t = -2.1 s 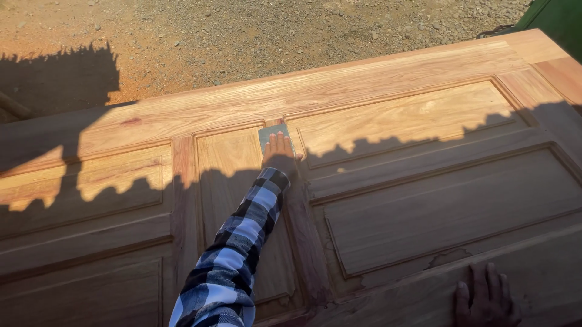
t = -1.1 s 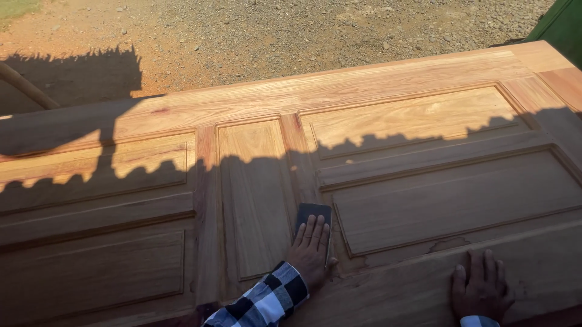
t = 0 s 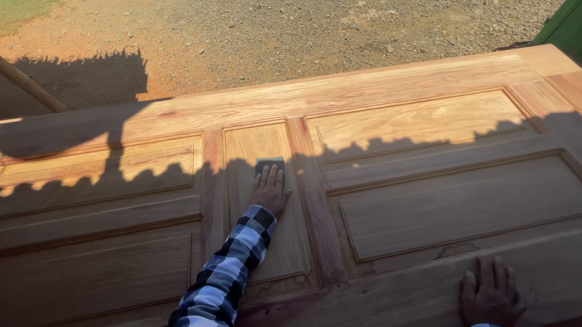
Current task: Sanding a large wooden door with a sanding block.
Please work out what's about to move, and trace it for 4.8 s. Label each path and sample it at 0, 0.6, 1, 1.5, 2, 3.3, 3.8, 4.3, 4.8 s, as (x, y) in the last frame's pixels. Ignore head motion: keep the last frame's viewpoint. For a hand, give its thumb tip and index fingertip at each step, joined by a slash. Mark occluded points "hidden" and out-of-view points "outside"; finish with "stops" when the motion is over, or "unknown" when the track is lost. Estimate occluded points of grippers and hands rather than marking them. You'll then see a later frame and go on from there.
dark gray sanding block: (269, 174) (266, 170) (267, 251) (287, 321) outside (243, 145) (258, 236) (251, 151) (281, 266)
left hand: (292, 191)/(281, 170) (291, 188)/(278, 167) (286, 278)/(282, 245) outside outside (263, 156)/(249, 141) (277, 258)/(265, 231) (274, 165)/(259, 147) (298, 297)/(290, 262)
right hand: (468, 272)/(483, 258) (470, 273)/(482, 263) (469, 271)/(481, 260) (328, 320)/(322, 293) outside unknown

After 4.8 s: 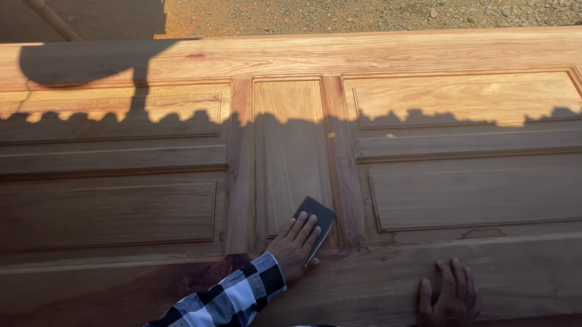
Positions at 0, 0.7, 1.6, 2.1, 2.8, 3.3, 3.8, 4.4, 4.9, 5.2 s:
dark gray sanding block: (308, 225) (307, 189) (270, 109) (288, 222) (205, 271) (287, 293) (298, 314) (292, 312) (292, 307) (290, 292)
left hand: (320, 256)/(316, 223) (323, 216)/(313, 187) (289, 126)/(277, 108) (304, 245)/(295, 217) (243, 286)/(224, 257) (324, 320)/(305, 282) outside outside outside outside
right hand: (425, 280)/(441, 265) (425, 280)/(443, 266) (426, 285)/(441, 271) (429, 282)/(442, 269) (438, 280)/(452, 273) (440, 278)/(456, 268) (431, 303)/(445, 280) outside/(273, 296) outside/(269, 299) (259, 325)/(272, 281)

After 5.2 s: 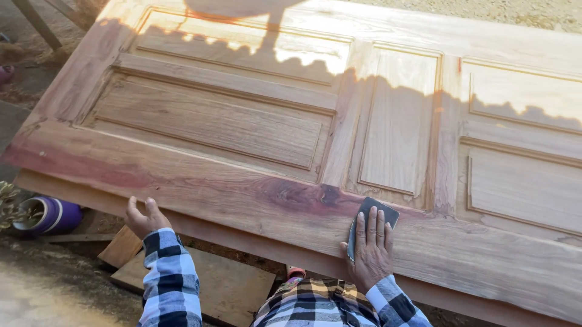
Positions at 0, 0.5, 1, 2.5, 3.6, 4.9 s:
dark gray sanding block: (371, 229) (322, 212) (489, 254) (333, 218) (385, 76) (346, 118)
left hand: (151, 198)/(136, 197) (181, 169)/(152, 161) (187, 169)/(162, 158) (188, 177)/(165, 165) unknown
right hand: (342, 241)/(361, 212) (301, 224)/(316, 197) (449, 235)/(489, 231) (305, 229)/(323, 199) (361, 82)/(378, 67) (331, 129)/(338, 108)

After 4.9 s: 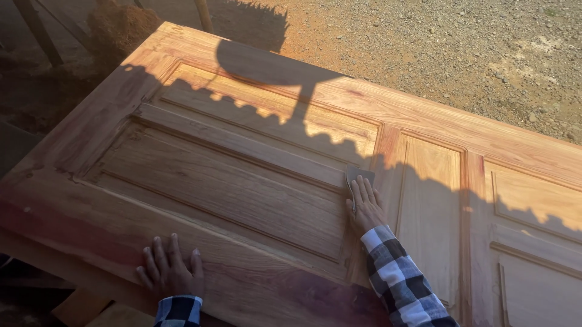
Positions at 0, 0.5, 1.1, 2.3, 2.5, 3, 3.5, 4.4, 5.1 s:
dark gray sanding block: (360, 188) (341, 158) (336, 130) (287, 148) (323, 174) (305, 169) (308, 225) (349, 294) outside
left hand: (197, 253)/(172, 235) (198, 252)/(174, 234) (200, 257)/(175, 239) (199, 253)/(174, 235) (199, 253)/(174, 234) (196, 252)/(171, 235) (198, 250)/(173, 233) (192, 249)/(168, 233) (185, 243)/(164, 228)
right hand: (347, 200)/(355, 180) (321, 165)/(338, 150) (317, 138)/(334, 125) (280, 161)/(284, 143) (316, 191)/(318, 167) (293, 183)/(302, 162) (301, 246)/(300, 217) (331, 316)/(336, 279) outside/(396, 310)

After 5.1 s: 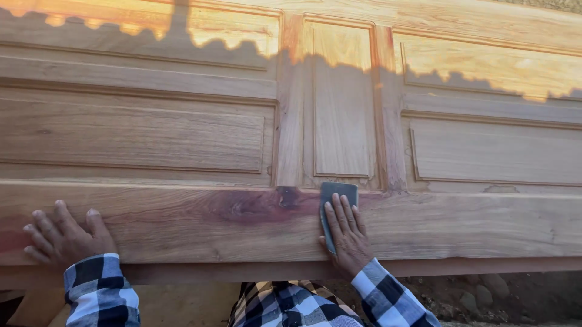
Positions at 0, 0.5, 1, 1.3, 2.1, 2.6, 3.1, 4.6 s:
dark gray sanding block: (338, 213) (476, 205) (302, 233) (458, 231) (298, 210) (318, 201) (263, 233) (344, 203)
left hand: (91, 213)/(56, 206) (58, 271)/(44, 273) (85, 255)/(61, 270) (99, 233)/(75, 254) (128, 243)/(110, 267) (134, 239)/(114, 260) (131, 240)/(113, 261) (128, 226)/(118, 244)
right hand: (321, 234)/(329, 202) (447, 199)/(476, 192) (300, 262)/(299, 231) (434, 244)/(452, 220) (284, 234)/(293, 199) (296, 221)/(311, 190) (253, 264)/(253, 226) (332, 225)/(340, 192)

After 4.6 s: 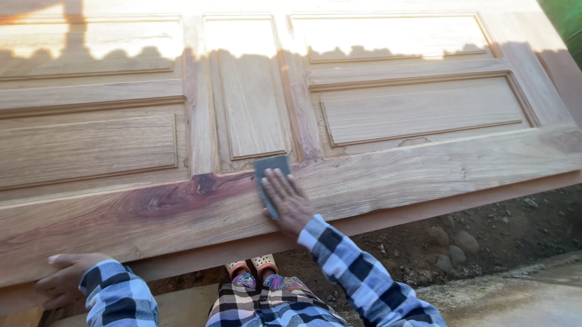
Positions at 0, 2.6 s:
dark gray sanding block: (274, 184) (347, 166)
right hand: (265, 207)/(268, 175) (332, 183)/(342, 157)

